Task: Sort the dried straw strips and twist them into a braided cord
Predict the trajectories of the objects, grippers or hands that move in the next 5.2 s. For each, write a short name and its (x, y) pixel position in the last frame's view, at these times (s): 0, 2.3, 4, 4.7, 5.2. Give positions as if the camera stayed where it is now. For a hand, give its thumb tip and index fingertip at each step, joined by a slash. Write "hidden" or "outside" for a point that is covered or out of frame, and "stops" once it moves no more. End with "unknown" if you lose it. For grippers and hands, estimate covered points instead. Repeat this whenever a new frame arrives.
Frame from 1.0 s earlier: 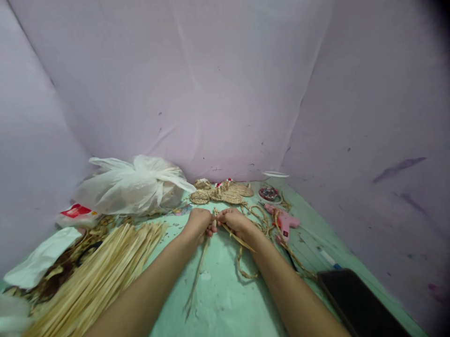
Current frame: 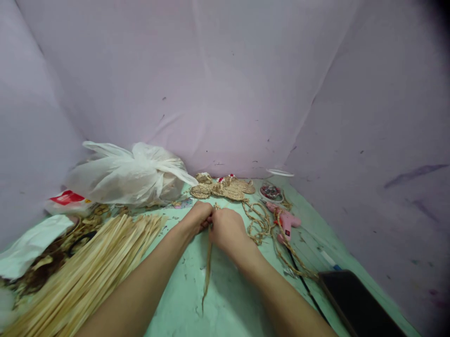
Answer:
left hand: (217, 218)/(211, 215) (217, 215)/(216, 220) (215, 216)/(206, 214) (209, 224)/(209, 224) (212, 213)/(210, 216)
right hand: (215, 230)/(212, 226) (218, 218)/(218, 219) (223, 212)/(222, 214) (215, 220)/(216, 223) (216, 218)/(218, 221)

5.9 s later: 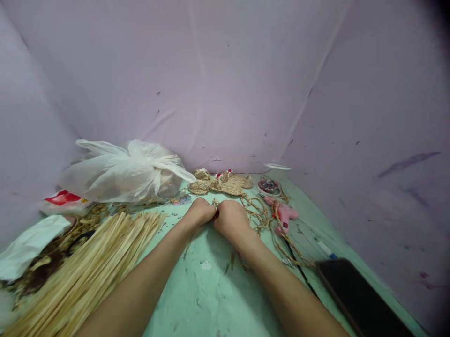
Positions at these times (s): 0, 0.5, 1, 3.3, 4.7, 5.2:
right hand: (220, 219)/(218, 216) (216, 217)/(217, 220) (212, 215)/(214, 218) (212, 219)/(213, 222) (217, 225)/(213, 223) (215, 237)/(210, 235)

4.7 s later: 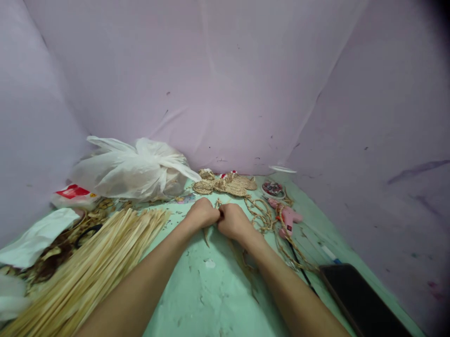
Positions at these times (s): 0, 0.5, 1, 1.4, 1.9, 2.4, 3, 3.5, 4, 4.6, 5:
dried straw strip: hidden hidden hidden hidden hidden hidden hidden hidden hidden (134, 267) (161, 248)
right hand: (222, 224)/(218, 222) (220, 236)/(215, 234) (216, 219)/(215, 219) (219, 218)/(219, 220) (219, 217)/(220, 220) (221, 214)/(218, 219) (218, 218)/(219, 221) (219, 220)/(220, 222) (219, 220)/(223, 222) stops

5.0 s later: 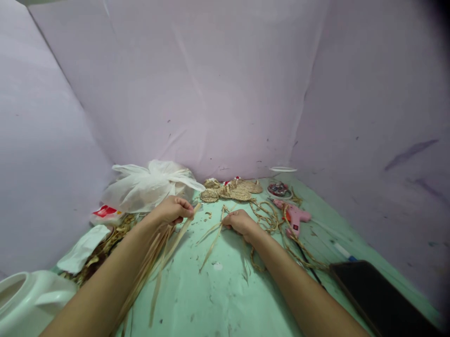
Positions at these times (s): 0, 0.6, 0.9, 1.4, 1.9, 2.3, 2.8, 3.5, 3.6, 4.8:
dried straw strip: (171, 251) (191, 250) (190, 261) (219, 266) (251, 260) (250, 259) (248, 256) (255, 273) (245, 257) (241, 268)
left hand: (194, 211)/(190, 212) (216, 224)/(213, 226) (219, 224)/(210, 224) (226, 223)/(215, 226) (230, 221)/(225, 227) (222, 226)/(222, 227) (222, 227)/(219, 223) (218, 225)/(216, 223) (220, 224)/(217, 224) (221, 231)/(219, 232)
right hand: (225, 225)/(228, 226) (224, 224)/(227, 225) (224, 224)/(225, 226) (222, 224)/(224, 225) (226, 223)/(225, 225) (226, 224)/(225, 226) (228, 226)/(226, 227) (223, 230)/(222, 233) (229, 215)/(230, 222) (224, 225)/(224, 226)

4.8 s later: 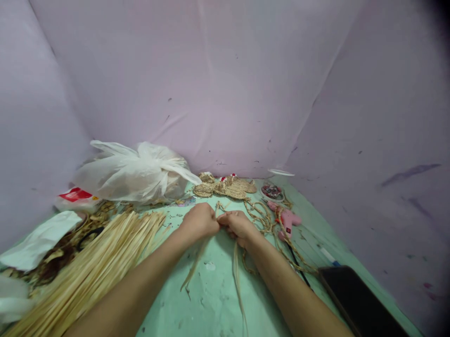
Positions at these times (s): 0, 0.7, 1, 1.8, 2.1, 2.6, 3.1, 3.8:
dried straw strip: (236, 270) (247, 264) (247, 264) (237, 237) (237, 243) (242, 253) (248, 250) (215, 269)
right hand: (220, 223)/(221, 225) (222, 227)/(219, 227) (220, 225)/(219, 225) (249, 252)/(249, 250) (247, 261)/(249, 257) (239, 215)/(236, 213) (223, 225)/(219, 217) (219, 230)/(215, 232)

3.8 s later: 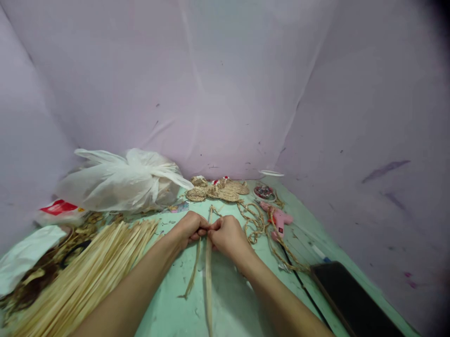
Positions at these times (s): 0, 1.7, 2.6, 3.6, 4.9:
dried straw strip: (209, 276) (190, 290) (200, 273) (180, 273) (230, 281)

